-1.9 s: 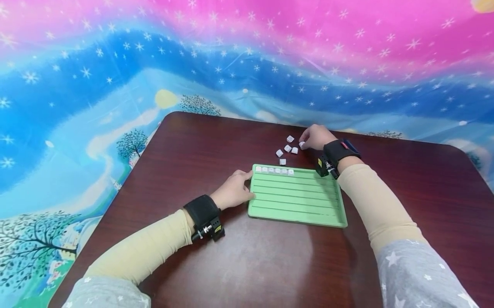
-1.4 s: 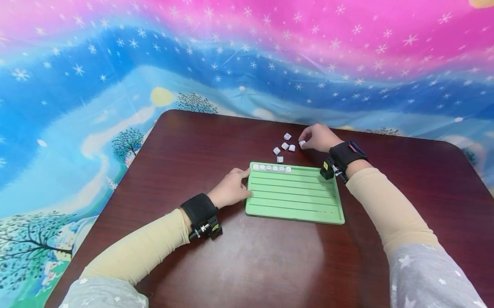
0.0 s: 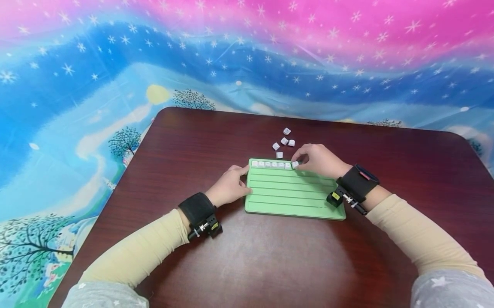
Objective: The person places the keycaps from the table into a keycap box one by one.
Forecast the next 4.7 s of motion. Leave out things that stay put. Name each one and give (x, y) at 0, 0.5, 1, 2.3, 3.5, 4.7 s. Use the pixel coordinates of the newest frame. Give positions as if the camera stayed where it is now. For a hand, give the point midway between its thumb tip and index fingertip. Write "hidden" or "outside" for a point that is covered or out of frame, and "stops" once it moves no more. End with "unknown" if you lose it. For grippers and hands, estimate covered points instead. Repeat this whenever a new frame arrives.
right hand: (298, 166) (296, 168) (297, 168) (300, 169) (304, 150) (294, 146)

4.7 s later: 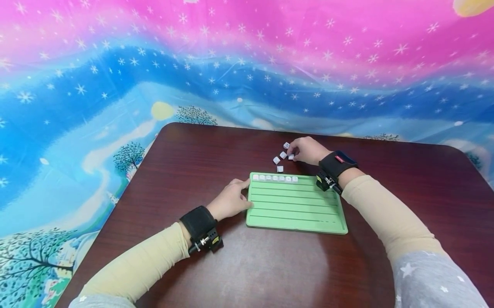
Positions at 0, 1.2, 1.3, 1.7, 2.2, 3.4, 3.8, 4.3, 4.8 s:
white keycap: (291, 157) (290, 159) (291, 158) (292, 158) (298, 158) (305, 170) (305, 175) stops
right hand: (294, 158) (291, 160) (291, 160) (294, 162) (297, 161) (307, 175) (308, 178) (306, 180) (307, 182)

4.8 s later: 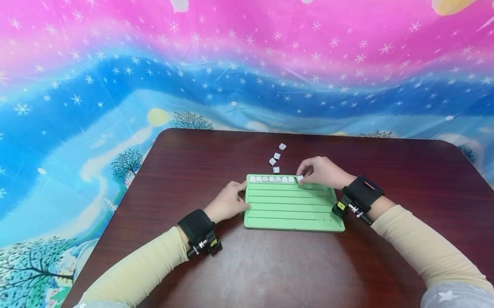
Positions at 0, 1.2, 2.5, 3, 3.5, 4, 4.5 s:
right hand: (302, 181) (300, 182) (303, 169) (292, 147) (285, 144) (282, 145) (285, 149)

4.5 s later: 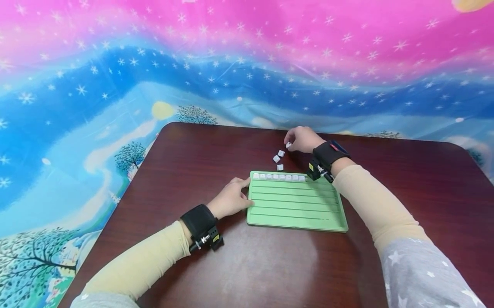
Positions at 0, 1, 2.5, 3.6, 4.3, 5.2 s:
white keycap: (289, 145) (306, 162) (315, 174) (311, 177) stops
right hand: (290, 147) (307, 164) (313, 178) stops

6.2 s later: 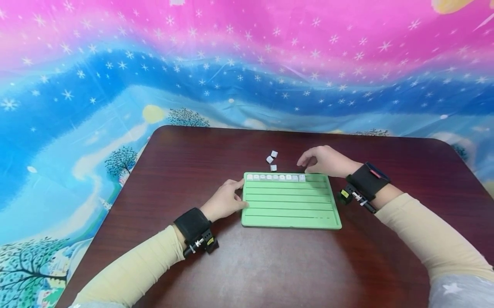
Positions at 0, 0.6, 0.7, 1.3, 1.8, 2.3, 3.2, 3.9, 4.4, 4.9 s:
white keycap: (273, 168) (273, 168) (273, 168) (273, 168) (277, 166) (287, 164) (308, 170) (309, 177) stops
right hand: (306, 169) (281, 165) (278, 166) (275, 168) (278, 168) (288, 167) (311, 173) (312, 180) stops

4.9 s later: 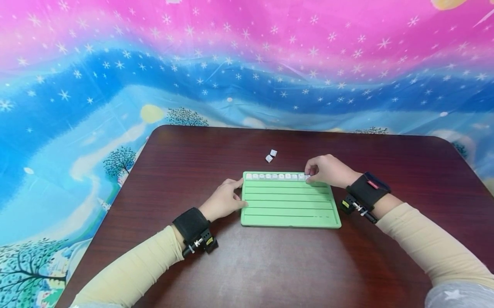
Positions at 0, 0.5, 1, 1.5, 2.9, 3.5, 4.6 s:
white keycap: (273, 153) (273, 153) (273, 153) (273, 153) (272, 153) (275, 154) (286, 154)
right hand: (310, 181) (309, 181) (311, 179) (303, 161) (273, 154) (277, 156) (288, 155)

